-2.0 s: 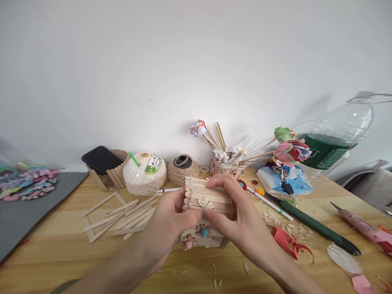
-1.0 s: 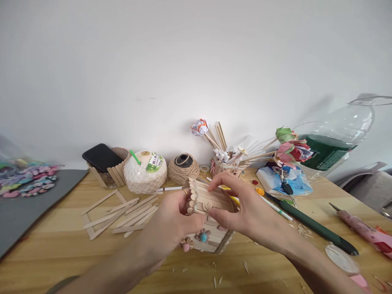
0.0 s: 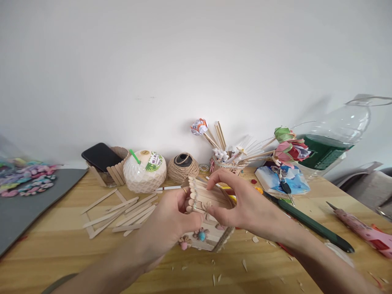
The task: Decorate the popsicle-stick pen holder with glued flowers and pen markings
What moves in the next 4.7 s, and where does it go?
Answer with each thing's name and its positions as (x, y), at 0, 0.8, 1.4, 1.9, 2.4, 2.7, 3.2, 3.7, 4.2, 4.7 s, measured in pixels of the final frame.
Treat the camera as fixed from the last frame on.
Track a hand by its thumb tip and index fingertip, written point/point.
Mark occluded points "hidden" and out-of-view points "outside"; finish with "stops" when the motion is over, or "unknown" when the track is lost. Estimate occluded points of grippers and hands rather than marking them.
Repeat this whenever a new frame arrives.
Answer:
left hand: (206, 218)/(208, 210) (209, 211)/(208, 203) (211, 212)/(207, 202) (212, 219)/(204, 207) (209, 219)/(202, 207) (208, 219)/(200, 209) (212, 212)/(209, 201) (214, 214)/(208, 204) (209, 215)/(206, 207) (205, 205)/(209, 197)
right hand: (212, 207)/(213, 193) (214, 197)/(213, 192) (214, 210)/(214, 196) (209, 211)/(211, 194) stops

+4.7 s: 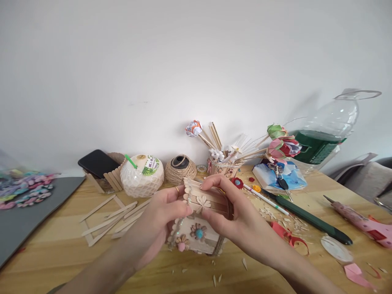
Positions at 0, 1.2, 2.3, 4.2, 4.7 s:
popsicle-stick pen holder: (202, 218) (203, 219) (184, 204) (330, 259) (353, 275)
pink hot glue gun: (360, 224) (360, 224) (360, 224) hidden outside
left hand: (199, 205)/(204, 197) (203, 219)/(203, 209) (181, 179)/(180, 192) (340, 249)/(329, 243) (363, 265)/(354, 257)
right hand: (204, 209)/(205, 193) (204, 211)/(206, 195) (270, 199)/(272, 217) unknown

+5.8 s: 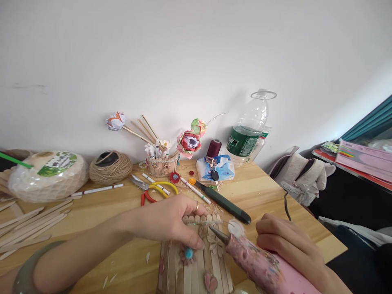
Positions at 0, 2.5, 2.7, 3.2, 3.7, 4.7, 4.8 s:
popsicle-stick pen holder: (195, 261) (96, 193) (84, 192) (87, 191) (90, 191) (90, 194) (90, 195)
pink hot glue gun: (269, 271) (251, 202) stops
left hand: (205, 254)/(213, 243) (94, 188)/(106, 183) (84, 186)/(95, 181) (86, 185)/(99, 179) (89, 184)/(101, 178) (90, 188)/(102, 182) (90, 188)/(103, 182)
right hand: (275, 245)/(258, 252) (146, 244)/(144, 247) (113, 247)/(108, 260) (93, 256)/(86, 270) (108, 266)/(107, 273) (100, 267)/(104, 280) (91, 267)/(96, 280)

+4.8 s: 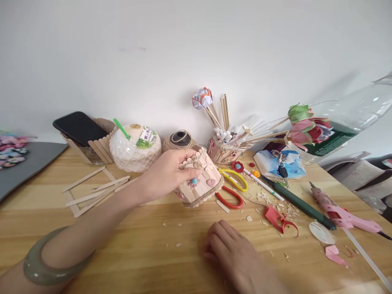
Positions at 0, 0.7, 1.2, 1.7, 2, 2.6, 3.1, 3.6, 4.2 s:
popsicle-stick pen holder: (199, 178) (209, 196) (216, 207) (218, 213) (218, 214) (221, 214) (223, 215) (222, 217) (231, 216)
small wooden petal piece: hidden (241, 190) (241, 189) (232, 192) (228, 194) hidden hidden hidden hidden
left hand: (203, 171)/(205, 166) (215, 187)/(218, 181) (221, 198)/(225, 188) (225, 201)/(231, 195) (224, 203)/(231, 194) (226, 202)/(232, 196) (229, 194)/(226, 200) (229, 196)/(225, 203) (230, 209)/(238, 200)
right hand: (206, 247)/(208, 260) (249, 191)/(239, 190) (253, 189)/(243, 195) (246, 189)/(233, 196) (244, 192)/(229, 195) (246, 204)/(239, 192) (239, 206)/(234, 199) (237, 211)/(231, 206) (245, 209)/(243, 206)

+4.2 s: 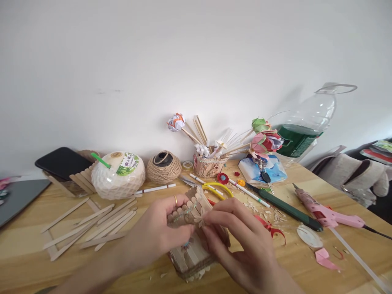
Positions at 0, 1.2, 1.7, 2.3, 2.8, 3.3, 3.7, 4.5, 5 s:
popsicle-stick pen holder: (197, 234) (203, 219) (203, 222) (202, 219) (199, 224) (200, 236) (200, 239) (200, 240) (201, 237)
left hand: (197, 227)/(205, 216) (195, 219)/(195, 213) (194, 215)/(187, 224) (192, 216)/(177, 227) (189, 208)/(188, 223) (184, 193)/(188, 223) (192, 217)/(182, 229) (194, 221)/(188, 228) (200, 232)/(205, 230)
right hand: (209, 225)/(203, 222) (201, 231)/(210, 182) (201, 233)/(208, 188) (201, 234)/(209, 188) (201, 228)/(208, 186) (204, 235)/(199, 202) (204, 238)/(198, 202) (205, 239)/(197, 204) (208, 239)/(199, 204)

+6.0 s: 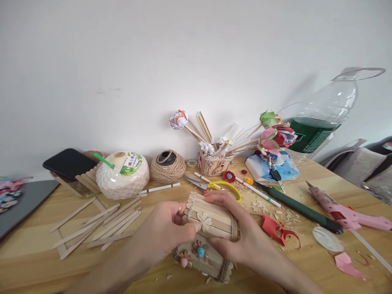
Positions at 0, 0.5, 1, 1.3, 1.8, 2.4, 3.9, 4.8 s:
popsicle-stick pen holder: (208, 235) (208, 231) (211, 228) (212, 231) (212, 234) (211, 237) (209, 242) (210, 248)
left hand: (201, 232)/(202, 232) (198, 217)/(213, 222) (203, 232)/(214, 217) (207, 227)/(213, 224) (206, 232)/(209, 233) (207, 232)/(214, 233) (212, 224)/(213, 227) (211, 232)/(210, 237)
right hand: (219, 239)/(206, 203) (215, 234)/(208, 199) (211, 218)/(210, 197) (211, 221)/(210, 199) (212, 225)/(210, 200) (209, 227)/(210, 204) (207, 229)/(205, 207) (219, 242)/(218, 245)

